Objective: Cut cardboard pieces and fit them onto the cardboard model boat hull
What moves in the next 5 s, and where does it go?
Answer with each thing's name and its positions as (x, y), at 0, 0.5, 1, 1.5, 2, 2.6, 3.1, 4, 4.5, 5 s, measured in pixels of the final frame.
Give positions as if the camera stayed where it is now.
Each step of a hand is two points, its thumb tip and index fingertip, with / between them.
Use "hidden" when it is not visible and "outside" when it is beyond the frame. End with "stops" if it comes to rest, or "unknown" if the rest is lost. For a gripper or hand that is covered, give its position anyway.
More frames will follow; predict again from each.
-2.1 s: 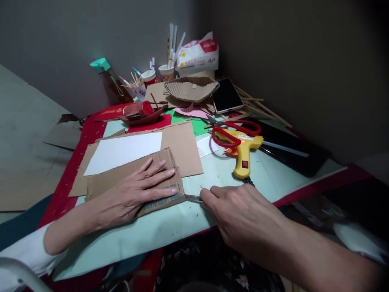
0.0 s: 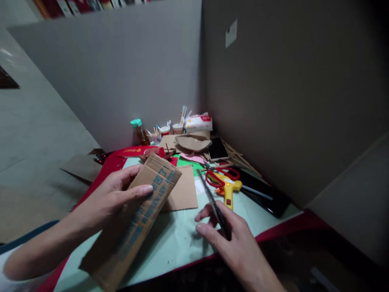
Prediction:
printed brown cardboard sheet: (132, 221) (128, 229) (128, 218) (133, 227) (140, 243) (145, 243) (154, 259) (136, 246) (144, 172) (142, 164)
slim metal utility knife: (214, 204) (178, 156) (156, 141) (161, 156) (155, 177) (187, 183) stops
left hand: (154, 187)/(160, 173) (147, 193)/(157, 169) (132, 169)/(129, 157) (122, 174)/(123, 179) (134, 188)/(131, 191) (132, 192)/(128, 195) (151, 211)/(150, 207) unknown
right hand: (196, 222)/(199, 219) (154, 178)/(153, 183) (134, 161)/(138, 167) (136, 180)/(139, 184) (140, 192)/(145, 196) (146, 204)/(157, 209) (148, 214)/(155, 217) (155, 252)/(168, 244) (157, 194)/(167, 188) (221, 172)/(221, 171)

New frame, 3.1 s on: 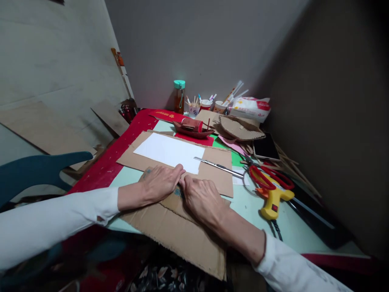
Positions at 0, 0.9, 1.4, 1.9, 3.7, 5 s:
printed brown cardboard sheet: (179, 223) (189, 215) (203, 142) (195, 132) (186, 129) (190, 135)
red-handled scissors: (264, 176) (264, 176) (264, 176) (260, 174) (246, 146) (271, 151)
right hand: (182, 183)/(184, 188) (208, 229)/(215, 225) (212, 172)/(217, 168) (272, 173)/(269, 172) (222, 147)/(218, 136) (251, 145)/(252, 142)

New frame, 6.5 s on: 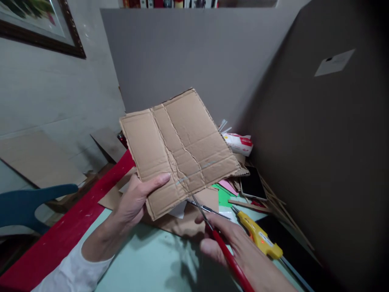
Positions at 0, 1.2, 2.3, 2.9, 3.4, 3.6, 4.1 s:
printed brown cardboard sheet: (179, 152) (183, 158) (188, 161) (180, 173) (182, 181) (181, 181) (176, 179)
red-handled scissors: (218, 239) (208, 230) (203, 229) (211, 230) (209, 240) (208, 240) (204, 242)
left hand: (171, 173)/(165, 155) (177, 181)/(170, 163) (182, 194)/(180, 178) (173, 179)/(172, 175) (173, 185)/(166, 167) (172, 185)/(165, 168) (168, 189)/(159, 170)
right hand: (199, 243)/(193, 226) (188, 224)/(197, 242) (180, 219)/(193, 239) (191, 228)/(210, 230) (191, 237)/(198, 242) (191, 237)/(197, 242) (184, 249)/(197, 240)

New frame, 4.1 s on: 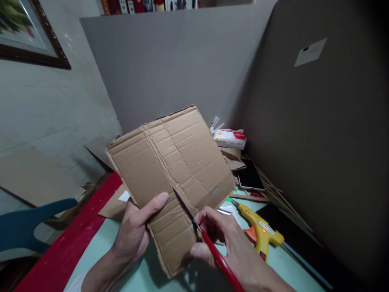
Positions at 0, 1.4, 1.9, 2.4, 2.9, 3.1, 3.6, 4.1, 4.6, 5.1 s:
printed brown cardboard sheet: (173, 180) (160, 200) (156, 199) (151, 201) (152, 206) (151, 198) (147, 205) (151, 212) (149, 221) (140, 225)
red-handled scissors: (207, 238) (197, 262) (189, 266) (184, 274) (179, 285) (174, 285) (172, 264) (174, 251) (173, 258) (166, 261)
left hand: (166, 191)/(156, 173) (137, 199)/(132, 195) (132, 211)/(125, 206) (124, 227)/(117, 221) (125, 234)/(123, 199) (121, 240)/(121, 199) (136, 240)/(139, 206) (119, 207)/(121, 181) (123, 215)/(122, 187) (116, 224)/(119, 192)
right hand: (187, 248)/(199, 238) (179, 270)/(194, 262) (172, 288)/(191, 270) outside/(187, 281) outside/(175, 288) outside/(166, 276) outside/(170, 263) (147, 268)/(172, 252) (149, 266)/(169, 261) (141, 266)/(164, 260)

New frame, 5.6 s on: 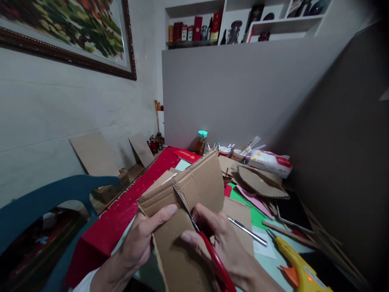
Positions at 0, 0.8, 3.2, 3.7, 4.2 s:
printed brown cardboard sheet: (185, 207) (184, 204) (202, 244) stops
red-handled scissors: (204, 238) (189, 231) (248, 198) outside outside
narrow brown cardboard strip: hidden hidden hidden (240, 189) (285, 218)
left hand: (173, 204)/(175, 195) (160, 183)/(164, 188) unknown
right hand: (178, 234)/(198, 235) (165, 230)/(183, 227) (237, 206)/(240, 193) (362, 250)/(364, 244) outside

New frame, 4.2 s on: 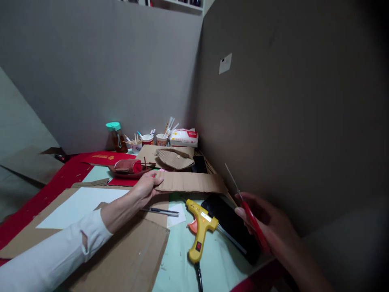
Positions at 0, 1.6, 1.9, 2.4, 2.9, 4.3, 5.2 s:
printed brown cardboard sheet: (125, 255) (125, 255) (121, 265) (111, 242) (99, 224) (92, 231) (94, 237)
red-handled scissors: (248, 211) (235, 223) (218, 237) (203, 244) (166, 250) (158, 278) (160, 279)
narrow brown cardboard strip: (190, 182) hidden (169, 146) stops
right hand: (234, 205)/(235, 198) (218, 225)/(221, 208) (205, 239)/(206, 222) (185, 239)/(192, 217) (140, 281)/(153, 236) outside/(144, 252) outside/(148, 260)

